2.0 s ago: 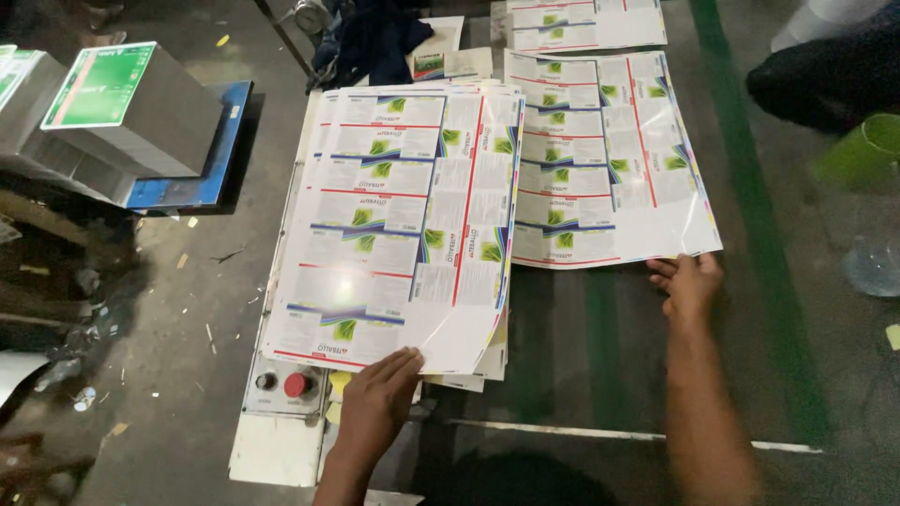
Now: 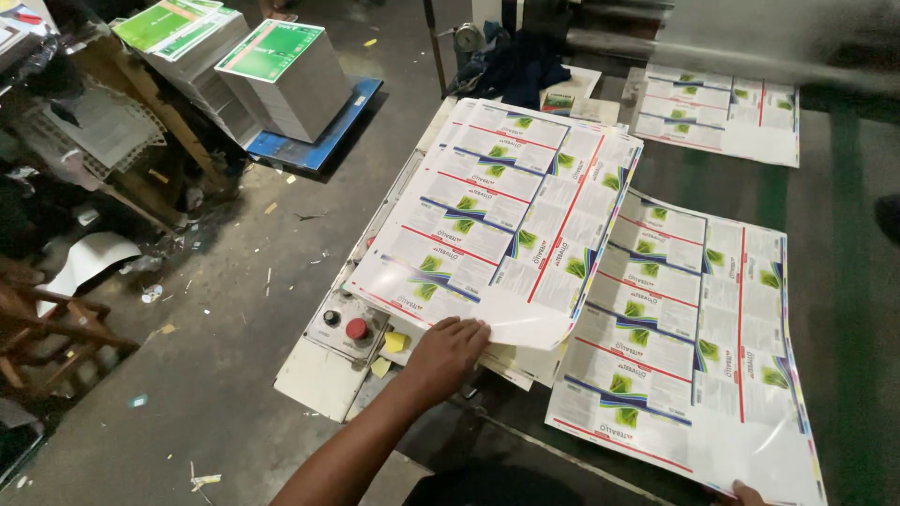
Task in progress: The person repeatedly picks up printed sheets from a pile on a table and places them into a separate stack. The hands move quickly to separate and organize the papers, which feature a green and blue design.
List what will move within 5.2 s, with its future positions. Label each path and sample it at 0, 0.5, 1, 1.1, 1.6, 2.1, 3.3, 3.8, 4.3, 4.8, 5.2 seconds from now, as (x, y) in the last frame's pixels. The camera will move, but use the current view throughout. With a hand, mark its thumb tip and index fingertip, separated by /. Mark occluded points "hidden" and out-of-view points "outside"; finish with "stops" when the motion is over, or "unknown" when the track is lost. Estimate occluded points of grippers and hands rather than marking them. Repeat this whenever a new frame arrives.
printed sheet with green and blue design: hidden (745, 246) (765, 129) (767, 122) (767, 122) (767, 122) hidden hidden hidden hidden hidden
printed sheet with green and blue design: (499, 218) (577, 199) (589, 166) (580, 173) (637, 234) (743, 305) (828, 181) stops
printed sheet with green and blue design: hidden hidden hidden hidden (466, 188) (466, 188) (617, 288) (786, 398) (780, 342) outside outside
printed sheet with green and blue design: hidden hidden hidden hidden hidden hidden (462, 204) (462, 204) (530, 246) (552, 270) (593, 348)
left hand: (475, 354)/(486, 330) (477, 355)/(491, 338) (481, 345)/(490, 331) (478, 343)/(488, 330) (602, 394)/(613, 368) (513, 379)/(506, 322) (601, 429)/(609, 410) (541, 396)/(525, 342) (511, 379)/(517, 357) (533, 380)/(537, 365) (591, 488)/(604, 458)

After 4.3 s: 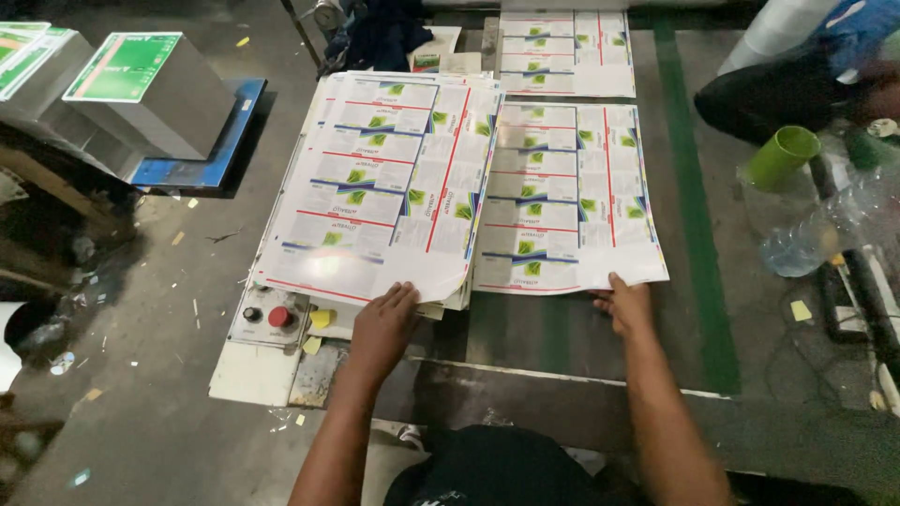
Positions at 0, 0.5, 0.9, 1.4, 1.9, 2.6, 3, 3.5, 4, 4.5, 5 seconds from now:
printed sheet with green and blue design: (565, 194) (395, 48) (395, 48) (395, 48) (395, 48) (395, 48) (395, 48) hidden hidden hidden hidden
printed sheet with green and blue design: (382, 186) (374, 188) (416, 239) (553, 267) (543, 240) (437, 66) stops
printed sheet with green and blue design: hidden hidden (316, 160) (316, 160) (362, 181) (398, 224) (470, 248) (570, 282) (546, 233) (456, 67) (456, 67)
printed sheet with green and blue design: hidden hidden hidden hidden hidden (270, 168) (270, 168) (270, 168) (315, 175) (271, 211) (417, 255)
left hand: (414, 313)/(414, 293) (419, 301)/(418, 287) (491, 373)/(497, 346) (407, 319)/(389, 277) (376, 299)/(382, 284) (465, 348)/(465, 329) (447, 324)/(448, 301) (389, 301)/(388, 273) (376, 284)/(377, 279) (436, 349)/(438, 334) (443, 324)/(444, 302)
right hand: (612, 273)/(610, 268) (549, 320)/(545, 307) (534, 351)/(532, 339) (655, 391)/(662, 382) (629, 330)/(634, 322) (521, 353)/(519, 335) (585, 355)/(583, 349) (654, 403)/(654, 396) (622, 328)/(622, 323) (542, 358)/(541, 341) (591, 363)/(591, 359)

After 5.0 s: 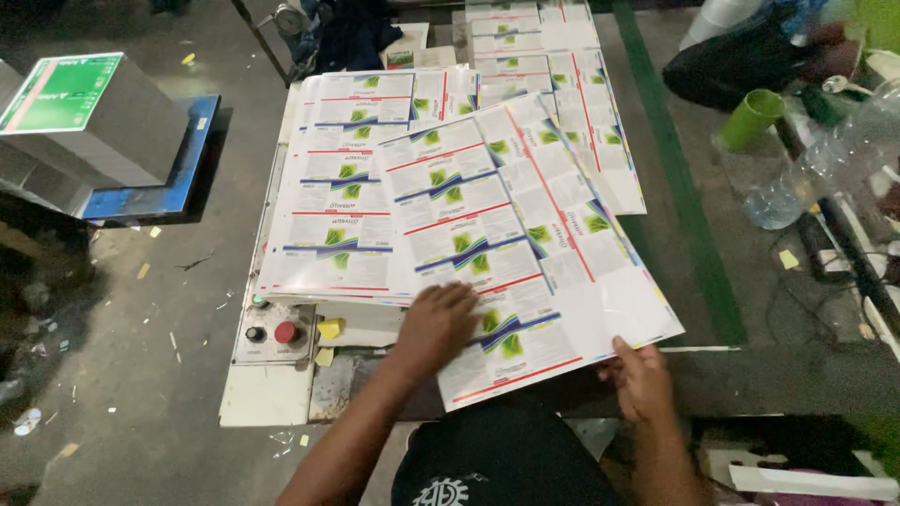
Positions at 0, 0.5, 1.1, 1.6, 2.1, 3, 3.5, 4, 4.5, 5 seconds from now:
printed sheet with green and blue design: (513, 246) (592, 273) (566, 236) (506, 101) (506, 101) (506, 101) (506, 101) (506, 101) (506, 101) hidden
printed sheet with green and blue design: (345, 183) (381, 189) (385, 206) (367, 273) (518, 253) (575, 268) (563, 220) (531, 103) stops
printed sheet with green and blue design: hidden hidden hidden (163, 237) (163, 237) (357, 183) (368, 205) (436, 266) (544, 269) (572, 291)
printed sheet with green and blue design: hidden hidden hidden hidden hidden hidden hidden (309, 192) (309, 192) (369, 200)
left hand: (476, 323)/(473, 302) (416, 314)/(400, 282) (411, 325)/(414, 305) (498, 371)/(491, 365) (441, 310)/(432, 290) (396, 304)/(398, 293) (425, 334)/(421, 322) (518, 381)/(513, 363) (423, 314)/(401, 279) (398, 309)/(393, 296)
right hand: (616, 342)/(615, 338) (678, 377)/(678, 368) (636, 328)/(636, 323) (564, 353)/(555, 343) (627, 344)/(624, 330) (652, 377)/(651, 369) (627, 316)/(627, 313) (552, 365)/(545, 358) (644, 359)/(642, 353) (671, 387)/(671, 373)

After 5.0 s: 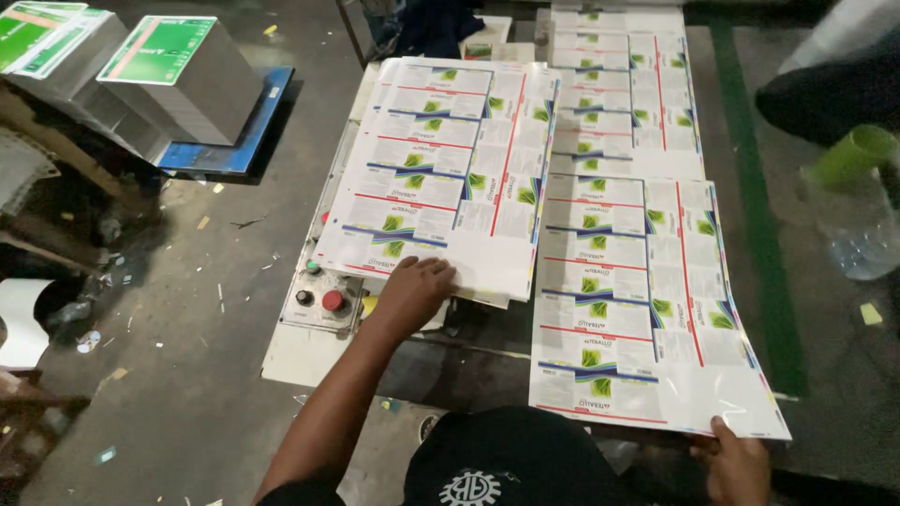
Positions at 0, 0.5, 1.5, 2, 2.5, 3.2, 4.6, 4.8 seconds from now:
printed sheet with green and blue design: (640, 302) (648, 274) (687, 68) (687, 68) (687, 68) (687, 68) hidden hidden
printed sheet with green and blue design: (450, 176) (455, 171) (522, 240) (639, 264) (657, 282) (646, 80) stops
printed sheet with green and blue design: hidden hidden (393, 150) (393, 150) (459, 169) (477, 194) (642, 283) (642, 282)
left hand: (451, 289)/(448, 275) (461, 302)/(448, 260) (552, 373)/(553, 349) (469, 305)/(449, 257) (445, 276)/(445, 264) (476, 316)/(474, 302) (444, 287)/(448, 271) (452, 275)/(454, 263)
right hand: (716, 420)/(718, 405) (690, 391)/(692, 381) (586, 354)/(583, 343) (686, 393)/(683, 388) (697, 418)/(695, 409) (673, 333)/(669, 326) (702, 410)/(703, 402) (697, 409)/(695, 401)

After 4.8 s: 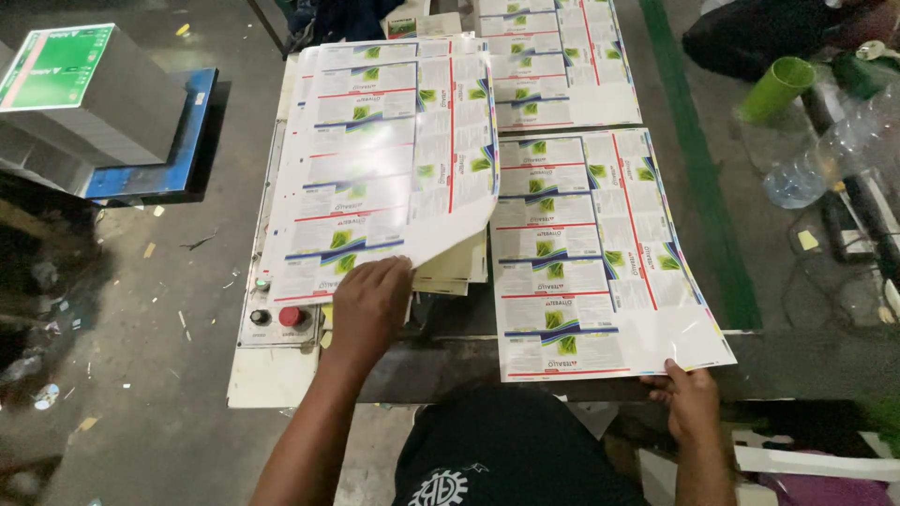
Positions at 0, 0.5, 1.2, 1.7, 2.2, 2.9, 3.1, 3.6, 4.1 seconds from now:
printed sheet with green and blue design: (598, 253) (589, 204) outside stops
printed sheet with green and blue design: (391, 166) (401, 205) (443, 246) (551, 238) (588, 253) (588, 197) (583, 163) outside outside
printed sheet with green and blue design: hidden hidden (306, 176) (306, 176) (372, 162) (381, 149) (389, 141) (415, 128) (478, 203)
left hand: (407, 278)/(406, 265) (442, 314)/(437, 309) (515, 365)/(516, 344) (430, 282)/(411, 249) (401, 287)/(387, 257) (402, 303)/(404, 290) (404, 304)/(405, 289) (412, 305)/(414, 287) (523, 337)/(525, 317)
right hand: (669, 363)/(666, 355) (644, 292)/(641, 288) (550, 341)/(541, 327) (647, 336)/(650, 327) (664, 352)/(668, 342) (654, 290)/(653, 285) (644, 249)/(641, 244) (622, 209)/(619, 203) (566, 306)/(557, 310)

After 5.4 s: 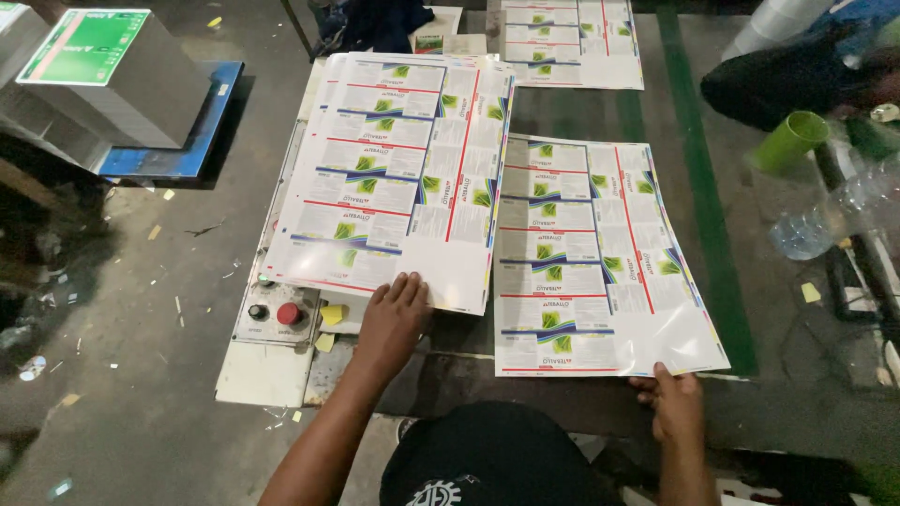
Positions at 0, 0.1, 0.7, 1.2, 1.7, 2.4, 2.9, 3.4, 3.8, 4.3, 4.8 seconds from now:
printed sheet with green and blue design: (598, 256) (594, 250) (590, 156) (579, 69) outside outside outside outside hidden hidden hidden
printed sheet with green and blue design: (397, 180) (395, 180) (410, 167) (419, 138) (477, 120) (602, 149) (603, 90) (633, 7) stops
printed sheet with green and blue design: hidden hidden hidden hidden (324, 168) (324, 168) (403, 174) (416, 161) (489, 193) (602, 213) (594, 220)
printed sheet with green and blue design: hidden hidden hidden hidden hidden hidden hidden (441, 133) (441, 133) (441, 133) (467, 134)
left hand: (427, 313)/(420, 284) (425, 311)/(421, 286) (423, 314)/(424, 294) (413, 303)/(416, 287) (514, 288)/(514, 271) (420, 317)/(422, 278) (418, 314)/(419, 299) (411, 249)/(408, 242) (542, 335)/(545, 308) (445, 331)/(439, 294) (437, 323)/(439, 302)
right hand: (657, 365)/(656, 361) (654, 357)/(653, 352) (633, 242)/(631, 237) (612, 155)/(608, 154) (536, 285)/(529, 269) (653, 281)/(654, 277) (625, 199)/(625, 197) (598, 270)/(593, 260) (562, 306)/(552, 307) (667, 317)/(668, 311) (653, 313)/(653, 306)

